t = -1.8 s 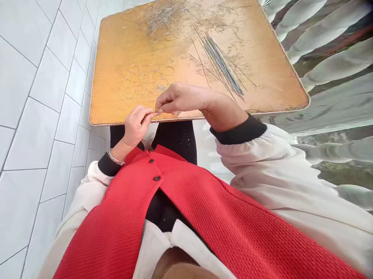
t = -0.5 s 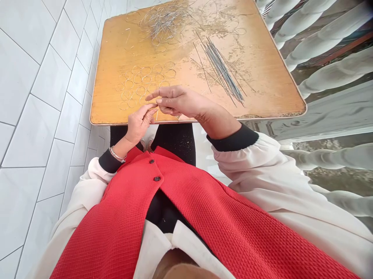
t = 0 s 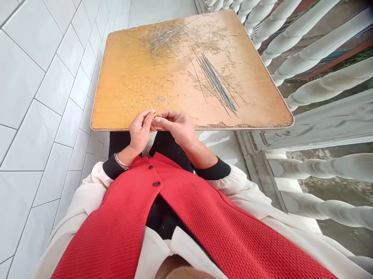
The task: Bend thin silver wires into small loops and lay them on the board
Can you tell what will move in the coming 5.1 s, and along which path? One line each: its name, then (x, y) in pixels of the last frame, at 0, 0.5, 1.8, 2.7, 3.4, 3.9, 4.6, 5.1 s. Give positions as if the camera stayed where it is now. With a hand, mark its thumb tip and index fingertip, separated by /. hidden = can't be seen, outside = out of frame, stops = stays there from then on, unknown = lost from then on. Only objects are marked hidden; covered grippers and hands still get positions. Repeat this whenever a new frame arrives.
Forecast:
thin silver wire: (153, 114) (155, 119) (156, 118) (157, 130) (160, 125) (155, 121) (156, 113) (154, 112)
left hand: (152, 112)/(154, 114) (156, 112)/(151, 109) (154, 109)/(154, 119) (155, 111)/(151, 124) (154, 127)/(155, 125) (155, 126)/(153, 123) (152, 110)/(155, 124) (150, 108)/(150, 124)
right hand: (153, 117)/(157, 121) (155, 121)/(159, 125) (157, 118)/(156, 121) (158, 113)/(155, 114) (158, 106)/(158, 112) (157, 114)/(154, 117) (161, 112)/(156, 114) (163, 110)/(155, 113)

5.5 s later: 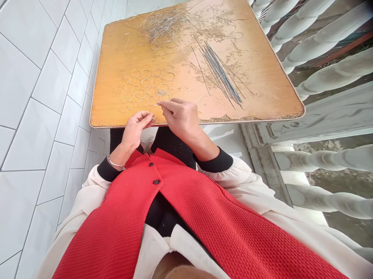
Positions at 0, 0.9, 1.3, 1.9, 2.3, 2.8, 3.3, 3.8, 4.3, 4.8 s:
thin silver wire: (155, 112) (153, 109) (155, 119) (154, 117) (154, 120) (154, 119) (156, 118) (155, 117) (156, 118) (152, 116)
left hand: (154, 114)/(152, 118) (152, 110)/(151, 114) (153, 109)/(150, 114) (146, 100)/(150, 111) (150, 102)/(152, 111) (149, 102)/(152, 111) (159, 121)/(155, 120) (154, 121)/(153, 120) (157, 114)/(155, 110) (149, 103)/(145, 107)
right hand: (163, 106)/(155, 108) (157, 112)/(154, 120) (154, 120)/(157, 125) (153, 119)/(158, 126) (153, 117)/(156, 126) (153, 115)/(157, 124) (158, 111)/(155, 117) (149, 125)/(155, 127) (155, 121)/(158, 126) (163, 114)/(164, 117)

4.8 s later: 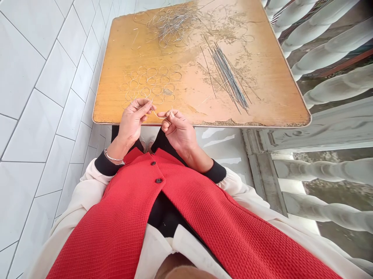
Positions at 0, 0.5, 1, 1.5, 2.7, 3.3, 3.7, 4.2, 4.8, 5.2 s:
thin silver wire: (156, 115) (152, 122) (157, 123) (155, 116) (154, 115) (154, 115) (156, 107) (153, 114) (156, 115) (155, 117)
left hand: (154, 100)/(150, 105) (149, 102)/(146, 106) (154, 106)/(146, 111) (157, 114)/(152, 114) (154, 113)/(150, 119) (156, 113)/(149, 120) (156, 106)/(150, 115) (151, 110)/(145, 113) (151, 113)/(148, 114) (146, 107)/(151, 114)
right hand: (168, 113)/(168, 116) (165, 122)/(165, 124) (165, 118)/(165, 122) (156, 115)/(157, 119) (152, 116)/(153, 116) (150, 117)/(154, 117) (150, 111)/(158, 115) (150, 114)/(159, 117) (153, 108)/(161, 112) (153, 104)/(159, 111)

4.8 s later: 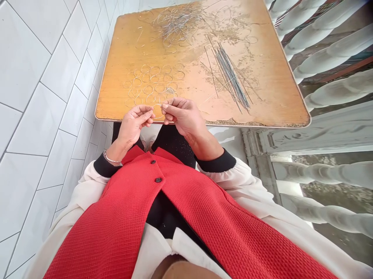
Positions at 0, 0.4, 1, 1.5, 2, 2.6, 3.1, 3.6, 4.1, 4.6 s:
thin silver wire: (159, 112) (158, 114) (155, 109) (155, 107) (155, 104) (152, 102) (149, 99) (149, 98) (151, 100) (150, 102)
left hand: (154, 110)/(151, 110) (149, 103)/(154, 111) (149, 101)/(151, 111) (155, 106)/(148, 120) (156, 108)/(151, 112) (154, 104)/(150, 111) (156, 105)/(152, 109) (153, 104)/(149, 108) (155, 108)/(154, 110) (151, 105)/(149, 110)
right hand: (156, 104)/(164, 109) (156, 101)/(162, 108) (152, 108)/(159, 110) (152, 110)/(159, 110) (148, 106)/(155, 103) (155, 102)/(156, 113) (154, 104)/(154, 109) (155, 107)/(152, 106) (156, 107)/(150, 105) (158, 112)/(151, 106)

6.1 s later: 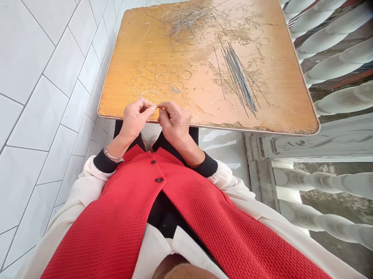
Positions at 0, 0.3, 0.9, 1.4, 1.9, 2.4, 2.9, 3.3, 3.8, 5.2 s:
thin silver wire: (154, 99) (154, 102) (156, 103) (157, 105) (157, 106) (154, 99) (159, 105) (162, 99) (162, 109) (163, 116)
left hand: (155, 107)/(153, 111) (156, 108)/(152, 110) (158, 111)/(154, 112) (157, 97)/(151, 103) (160, 101)/(152, 108) (159, 103)/(152, 109) (161, 112)/(156, 113) (163, 108)/(158, 115) (163, 111)/(158, 116) (161, 123)/(160, 118)
right hand: (159, 108)/(155, 110) (158, 107)/(156, 110) (156, 109)/(159, 113) (157, 114)/(153, 114) (161, 113)/(158, 120) (162, 108)/(160, 115) (163, 106)/(162, 114) (161, 107)/(160, 109) (163, 106)/(160, 112) (158, 104)/(168, 114)

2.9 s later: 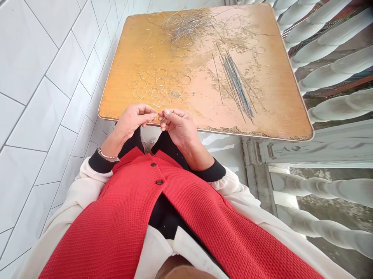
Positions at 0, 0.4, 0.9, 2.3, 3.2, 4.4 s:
thin silver wire: (159, 109) (162, 103) (161, 113) (162, 119) (158, 116) (161, 109)
left hand: (160, 115)/(156, 116) (162, 112)/(157, 118) (163, 114)/(157, 119) (161, 126)/(159, 122) (162, 99)/(157, 107) (157, 110)/(155, 110)
right hand: (162, 109)/(161, 117) (161, 110)/(160, 113) (162, 109)/(160, 115) (158, 107)/(168, 117) (156, 115)/(164, 122) (161, 104)/(163, 111)

